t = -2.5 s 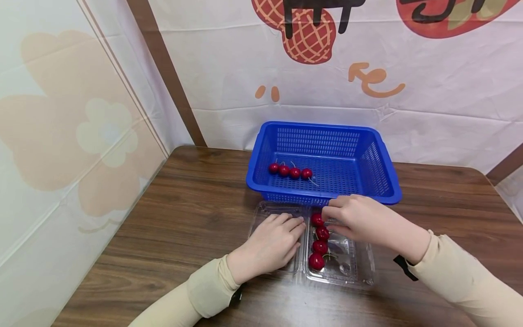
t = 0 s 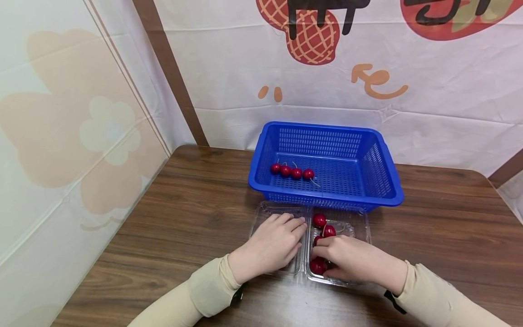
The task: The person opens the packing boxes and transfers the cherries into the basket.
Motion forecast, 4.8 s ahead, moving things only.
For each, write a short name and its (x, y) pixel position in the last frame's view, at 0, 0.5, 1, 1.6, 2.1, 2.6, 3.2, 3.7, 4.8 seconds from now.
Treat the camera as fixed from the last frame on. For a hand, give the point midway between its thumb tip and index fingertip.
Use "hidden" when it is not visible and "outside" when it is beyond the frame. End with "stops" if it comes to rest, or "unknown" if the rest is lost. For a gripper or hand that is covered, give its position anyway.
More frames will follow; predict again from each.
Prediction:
red cherry: (318, 266) (318, 266) (321, 263) (326, 256) (330, 244) (334, 232) (338, 218) (340, 207) (337, 182)
right hand: (309, 268) (308, 267) (309, 265) (314, 256) (317, 245) (322, 234) (326, 220) (328, 209) (324, 185)

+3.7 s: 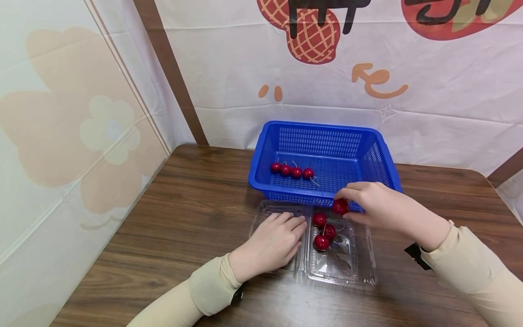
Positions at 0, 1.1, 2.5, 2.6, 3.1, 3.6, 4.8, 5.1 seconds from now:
red cherry: (341, 206) (338, 181) (329, 168) (327, 167) (324, 164) (322, 162) (319, 163) (319, 166)
right hand: (329, 209) (325, 184) (317, 171) (316, 171) (313, 168) (310, 166) stops

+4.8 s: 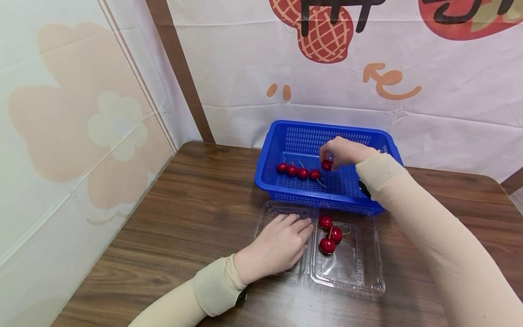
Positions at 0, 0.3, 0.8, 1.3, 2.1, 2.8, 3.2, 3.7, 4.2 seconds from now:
red cherry: (327, 164) (327, 167) (329, 171) (328, 174) stops

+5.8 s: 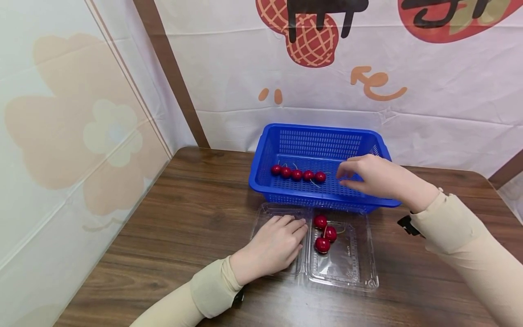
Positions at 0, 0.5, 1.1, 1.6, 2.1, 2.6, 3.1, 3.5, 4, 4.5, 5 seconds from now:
right hand: (328, 184) (330, 195) (329, 208) (325, 219) (321, 230) (317, 241) (312, 245) (312, 249) stops

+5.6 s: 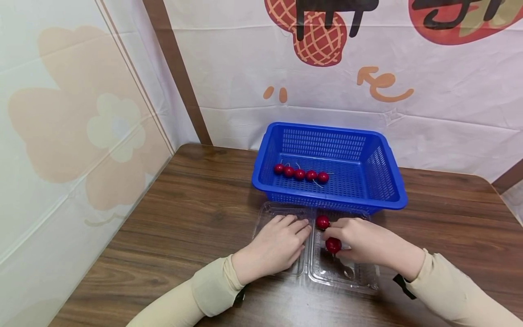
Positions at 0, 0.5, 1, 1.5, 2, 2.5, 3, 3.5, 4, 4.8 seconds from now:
red cherry: (333, 244) (341, 238) (347, 227) (350, 211) (354, 197) (355, 186) (354, 178) (350, 169) (347, 164) (341, 164)
right hand: (319, 247) (325, 240) (331, 229) (333, 216) (338, 202) (340, 191) (339, 181) (337, 173) (333, 169) (329, 167)

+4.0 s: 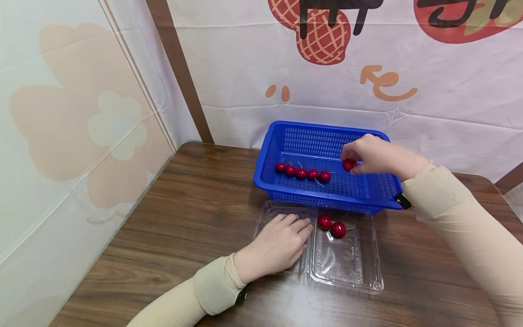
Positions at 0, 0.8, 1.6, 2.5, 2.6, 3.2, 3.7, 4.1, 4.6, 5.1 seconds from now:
red cherry: (350, 163) (344, 163) (339, 164) (336, 172) (336, 172) (334, 175) (334, 177) stops
right hand: (336, 168) (331, 167) (327, 167) (325, 174) (324, 175) (322, 177) (321, 178) (322, 178) (322, 177) (323, 170)

